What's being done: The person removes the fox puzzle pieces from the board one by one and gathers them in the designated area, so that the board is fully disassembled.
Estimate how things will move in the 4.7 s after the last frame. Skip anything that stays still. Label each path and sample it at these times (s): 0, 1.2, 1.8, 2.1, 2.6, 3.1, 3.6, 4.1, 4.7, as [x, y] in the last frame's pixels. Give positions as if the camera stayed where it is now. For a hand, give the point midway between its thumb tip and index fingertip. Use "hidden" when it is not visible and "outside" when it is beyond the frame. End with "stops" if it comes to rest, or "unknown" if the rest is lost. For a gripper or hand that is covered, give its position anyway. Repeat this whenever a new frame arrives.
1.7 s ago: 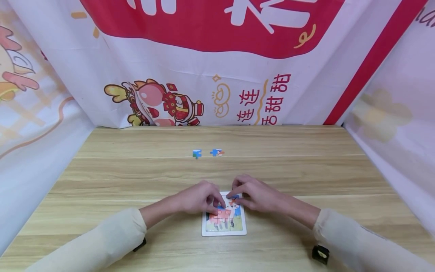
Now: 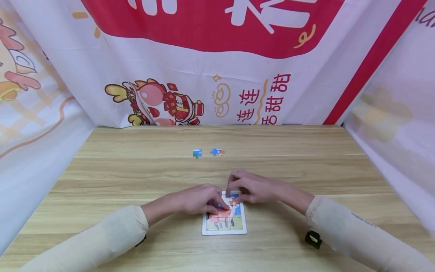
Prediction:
fox head puzzle piece: [234, 199] [234, 199] [235, 198] [236, 196] [240, 190] [242, 181] [239, 168] [238, 157] [234, 152]
right hand: [228, 198] [229, 198] [231, 196] [233, 194] [237, 187] [236, 176] [234, 162] [232, 153] [228, 147]

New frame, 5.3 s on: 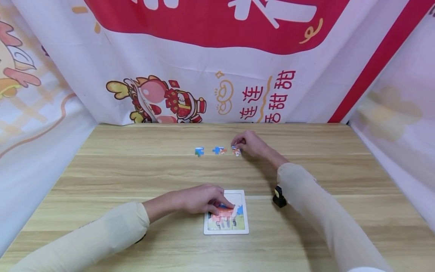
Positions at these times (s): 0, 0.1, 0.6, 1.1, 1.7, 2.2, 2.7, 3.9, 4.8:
right hand: [231, 146] [231, 146] [234, 148] [237, 174] [230, 210] [225, 224] [223, 228] stops

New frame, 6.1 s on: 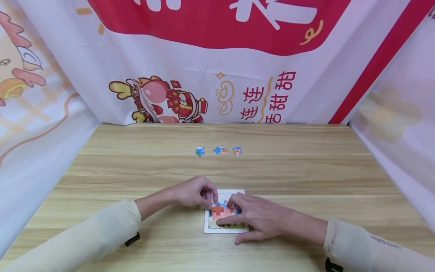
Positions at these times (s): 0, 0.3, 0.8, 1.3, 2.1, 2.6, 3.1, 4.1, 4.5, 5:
orange and green puzzle piece: [216, 209] [216, 209] [215, 208] [214, 202] [210, 192] [206, 185] [201, 172] [200, 163] stops
left hand: [211, 204] [211, 204] [210, 204] [208, 199] [205, 188] [201, 180] [196, 168] [195, 162] stops
right hand: [222, 232] [223, 233] [222, 233] [222, 234] [222, 233] [223, 227] stops

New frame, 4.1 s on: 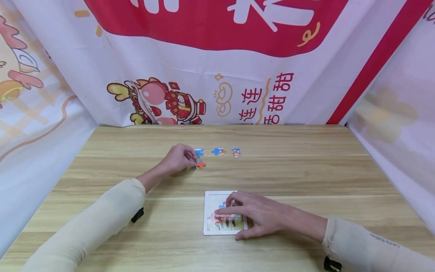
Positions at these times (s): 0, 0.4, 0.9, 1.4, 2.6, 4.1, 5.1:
left hand: [194, 163] [194, 164] [195, 164] [204, 176] [224, 207] [220, 206] [222, 204]
right hand: [221, 226] [221, 226] [222, 226] [228, 227] [232, 235] stops

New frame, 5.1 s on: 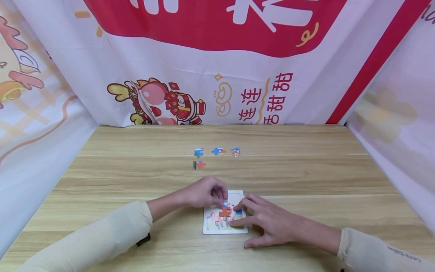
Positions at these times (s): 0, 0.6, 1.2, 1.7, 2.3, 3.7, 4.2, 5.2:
orange fox body puzzle piece: [225, 212] [223, 202] [221, 191] [220, 183] [220, 171] [219, 165] stops
left hand: [221, 203] [220, 194] [218, 181] [217, 174] [217, 164] [217, 160] [217, 160] [212, 172]

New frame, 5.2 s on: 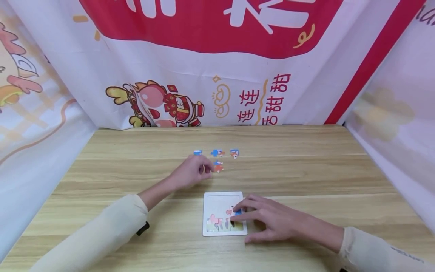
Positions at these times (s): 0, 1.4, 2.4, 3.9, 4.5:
left hand: [211, 173] [218, 215] [220, 222] stops
right hand: [233, 228] [235, 213] [230, 209] stops

